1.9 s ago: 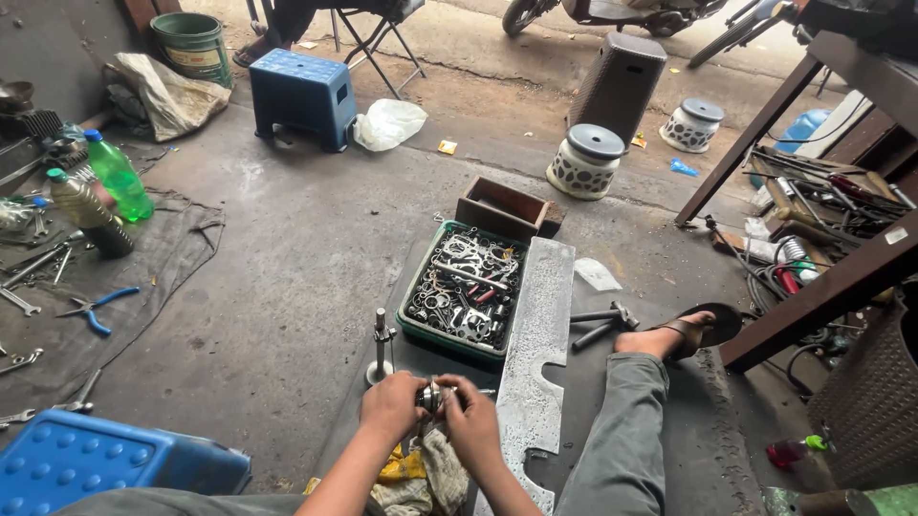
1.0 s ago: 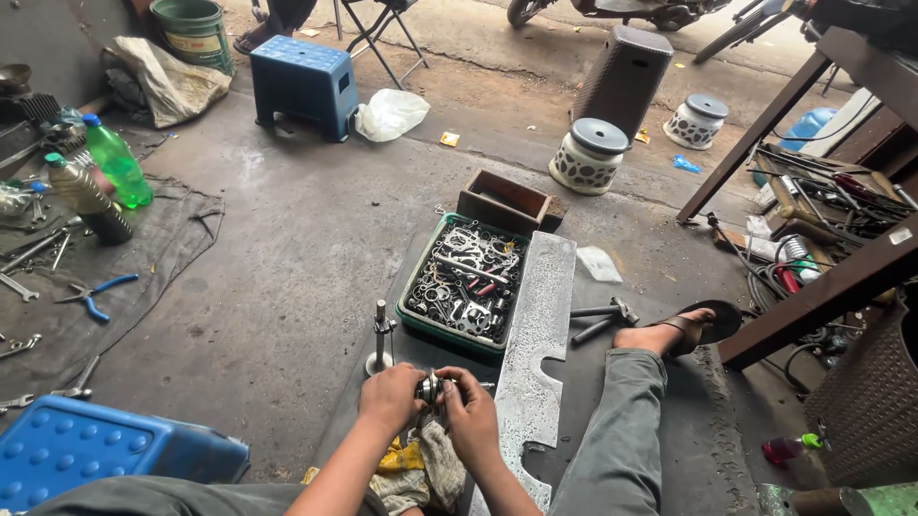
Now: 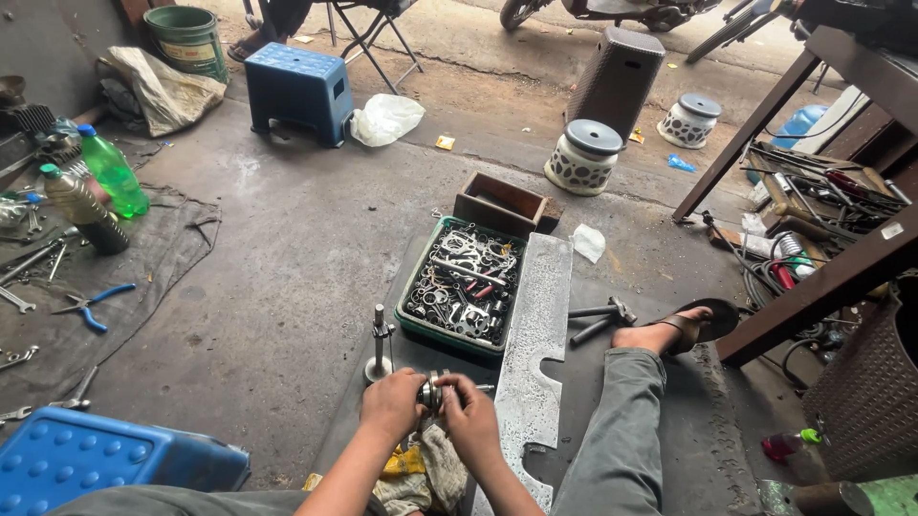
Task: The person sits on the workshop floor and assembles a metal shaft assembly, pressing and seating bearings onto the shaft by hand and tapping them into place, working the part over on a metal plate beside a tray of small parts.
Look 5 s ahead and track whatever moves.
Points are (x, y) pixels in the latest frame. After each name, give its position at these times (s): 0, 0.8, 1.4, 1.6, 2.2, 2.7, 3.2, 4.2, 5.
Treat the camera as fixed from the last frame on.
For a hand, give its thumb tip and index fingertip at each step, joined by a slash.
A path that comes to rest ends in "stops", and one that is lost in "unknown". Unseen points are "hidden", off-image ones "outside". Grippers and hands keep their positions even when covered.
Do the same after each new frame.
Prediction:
left hand: (422, 410)/(424, 381) (423, 412)/(428, 375) (425, 409)/(429, 377) (424, 410)/(427, 378) (423, 410)/(426, 377) (422, 401)/(425, 370) (421, 401)/(425, 370) (400, 410)/(394, 402) (394, 396)/(401, 395)

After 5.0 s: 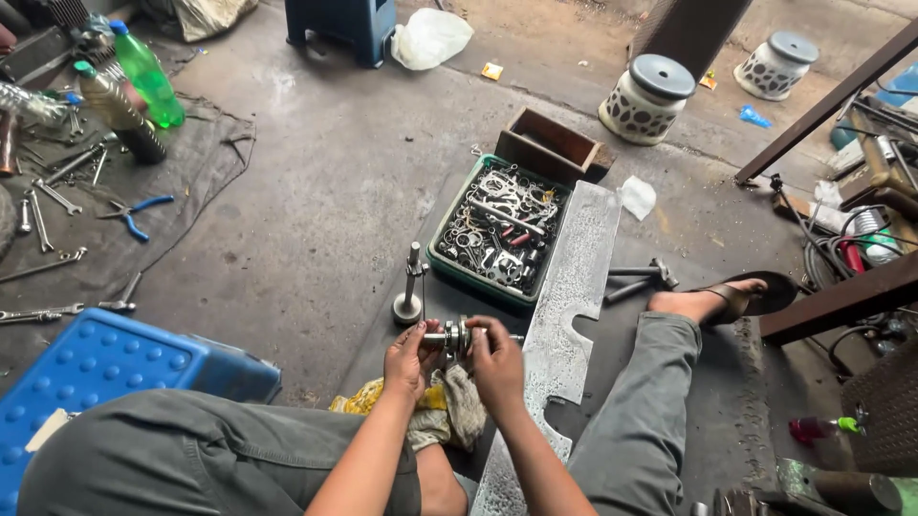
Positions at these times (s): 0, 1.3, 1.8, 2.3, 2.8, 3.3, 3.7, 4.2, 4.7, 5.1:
left hand: (421, 325)/(427, 324) (453, 343)/(447, 320) (450, 351)/(453, 313) (450, 360)/(449, 319) (434, 337)/(406, 327) (454, 343)/(445, 311) (454, 335)/(441, 314) (454, 336)/(446, 320) (453, 350)/(448, 322) (454, 347)/(450, 318)

